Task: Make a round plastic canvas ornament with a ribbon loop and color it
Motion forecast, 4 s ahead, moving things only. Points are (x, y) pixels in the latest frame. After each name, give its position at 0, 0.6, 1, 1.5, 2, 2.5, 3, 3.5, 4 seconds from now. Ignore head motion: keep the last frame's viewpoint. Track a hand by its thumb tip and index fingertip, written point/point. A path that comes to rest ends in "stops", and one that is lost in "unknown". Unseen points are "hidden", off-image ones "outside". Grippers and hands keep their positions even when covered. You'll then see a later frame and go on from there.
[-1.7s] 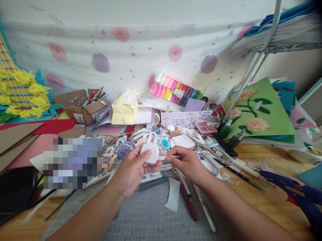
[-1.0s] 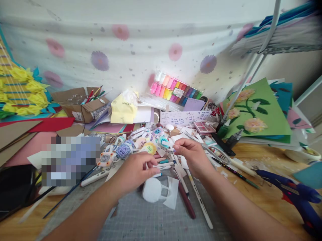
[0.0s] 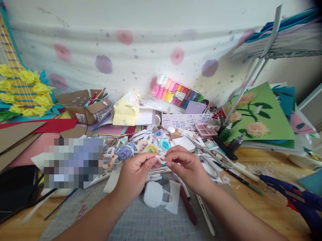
left hand: (156, 157)/(160, 159) (163, 166)/(164, 164) (160, 161)/(163, 169) (162, 163)/(162, 162) (161, 163)/(158, 171) (161, 164)/(158, 172) (162, 162)/(163, 161) (159, 160)/(156, 168) (162, 159)/(159, 164)

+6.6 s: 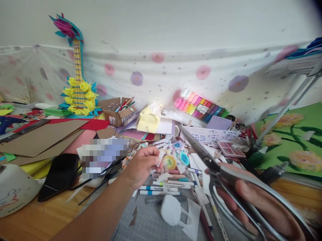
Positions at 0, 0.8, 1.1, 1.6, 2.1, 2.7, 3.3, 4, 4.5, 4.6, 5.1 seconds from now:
small white ribbon strip: (160, 157) (186, 176) (155, 142) (157, 148) (157, 148) (159, 146) (157, 150) (153, 193) (166, 195) (169, 195) (184, 198)
large silver scissors: (221, 177) (205, 172) (196, 179) (191, 187) (192, 189) (193, 188) (200, 192) (234, 178) (236, 182) stops
left hand: (162, 162)/(158, 164) (182, 178)/(179, 182) (155, 148)/(151, 150) (157, 151)/(153, 152) (157, 153)/(153, 155) (158, 152)/(160, 141) (160, 153)/(160, 148) (152, 197)/(157, 195) (172, 204)/(171, 209) (177, 203)/(176, 209) (181, 196)/(180, 206)
right hand: (227, 181)/(216, 171) (192, 175)/(196, 169) (202, 194)/(186, 174) (192, 199)/(179, 187) (189, 205)/(177, 185) (190, 208)/(176, 187) (206, 213)/(187, 186) (234, 184)/(234, 172) (210, 184)/(207, 179) (192, 202)/(190, 196) (186, 201)/(189, 201)

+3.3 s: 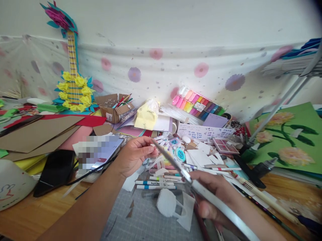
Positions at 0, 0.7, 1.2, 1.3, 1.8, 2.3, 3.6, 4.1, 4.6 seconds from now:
round white plastic canvas ornament: (167, 202) (167, 202) (167, 202) (167, 202) (167, 202) (166, 202) (182, 175) (178, 180) (183, 182)
small white ribbon strip: (153, 145) (149, 186) (162, 188) (165, 188) (179, 190) (197, 180) (204, 176) (199, 180) (205, 175)
large silver scissors: (194, 184) (224, 171) (223, 173) stops
left hand: (156, 148)/(156, 144) (148, 190)/(154, 188) (168, 196)/(166, 201) (172, 195)/(171, 201) (176, 188)/(175, 198) (172, 211)/(173, 203) (193, 179)/(186, 165) (195, 187)/(190, 177) (194, 191)/(192, 179)
right hand: (198, 202)/(182, 179) (227, 177)/(227, 167) (204, 178)/(201, 172) (186, 194)/(185, 189) (181, 193)/(184, 193) (198, 177)/(199, 180) (210, 182)/(207, 180) (203, 191)/(199, 185) (206, 176)/(204, 176)

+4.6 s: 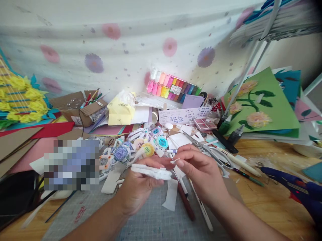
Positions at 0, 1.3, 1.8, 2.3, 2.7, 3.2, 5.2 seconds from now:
round white plastic canvas ornament: (157, 173) (154, 164) (142, 160) (140, 163) (139, 163) (141, 155) (143, 153)
blue hot glue gun: (297, 187) (291, 164) (195, 164) (191, 168) (192, 169) (197, 178) (305, 188)
left hand: (164, 181)/(161, 170) (158, 170)/(154, 158) (147, 167)/(147, 156) (149, 171)/(145, 158) (151, 170)/(146, 158) (149, 160)/(148, 150) (149, 153)/(144, 141)
right hand: (176, 162)/(174, 163) (263, 166)/(265, 168) (181, 181)/(180, 166) (181, 181)/(180, 178) (183, 178)/(186, 182) (188, 177)/(189, 180) (289, 186)/(290, 187)

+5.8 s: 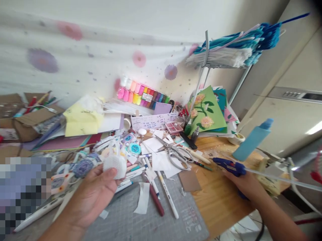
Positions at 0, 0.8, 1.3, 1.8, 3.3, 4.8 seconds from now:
round white plastic canvas ornament: (115, 167) (105, 187) (110, 183) (117, 178) (106, 161) (111, 169)
small white ribbon strip: hidden (120, 178) (130, 172) (129, 174) hidden hidden
blue hot glue gun: (233, 169) (219, 169) stops
left hand: (120, 163)/(117, 157) (100, 193)/(116, 181) (106, 190)/(118, 184) (118, 182)/(123, 175) (109, 165)/(110, 161) (112, 171)/(114, 162)
right hand: (223, 169)/(224, 165) (127, 174)/(113, 174) (128, 173)/(132, 175) (128, 177)/(135, 177) (180, 180)/(172, 186) (150, 145)/(150, 147)

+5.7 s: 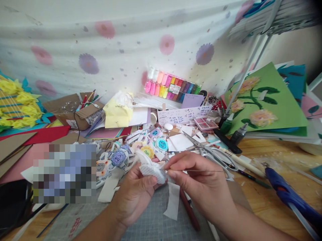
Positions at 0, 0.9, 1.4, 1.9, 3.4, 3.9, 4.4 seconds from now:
round white plastic canvas ornament: (152, 173) (152, 170) (154, 171) (150, 170) (167, 187) stops
small white ribbon strip: (164, 171) hidden hidden hidden (175, 175) (172, 177) (171, 177)
left hand: (158, 177)/(157, 162) (156, 170)/(157, 158) (160, 173)/(161, 160) (152, 174)/(156, 168) (168, 193)/(170, 188) (168, 190)/(168, 183) (166, 191)/(165, 172)
right hand: (169, 172)/(171, 174) (177, 163)/(180, 166) (169, 166)/(170, 172) (169, 161)/(171, 162) (173, 167)/(175, 168) (173, 174)/(175, 172) (170, 176)/(171, 174)

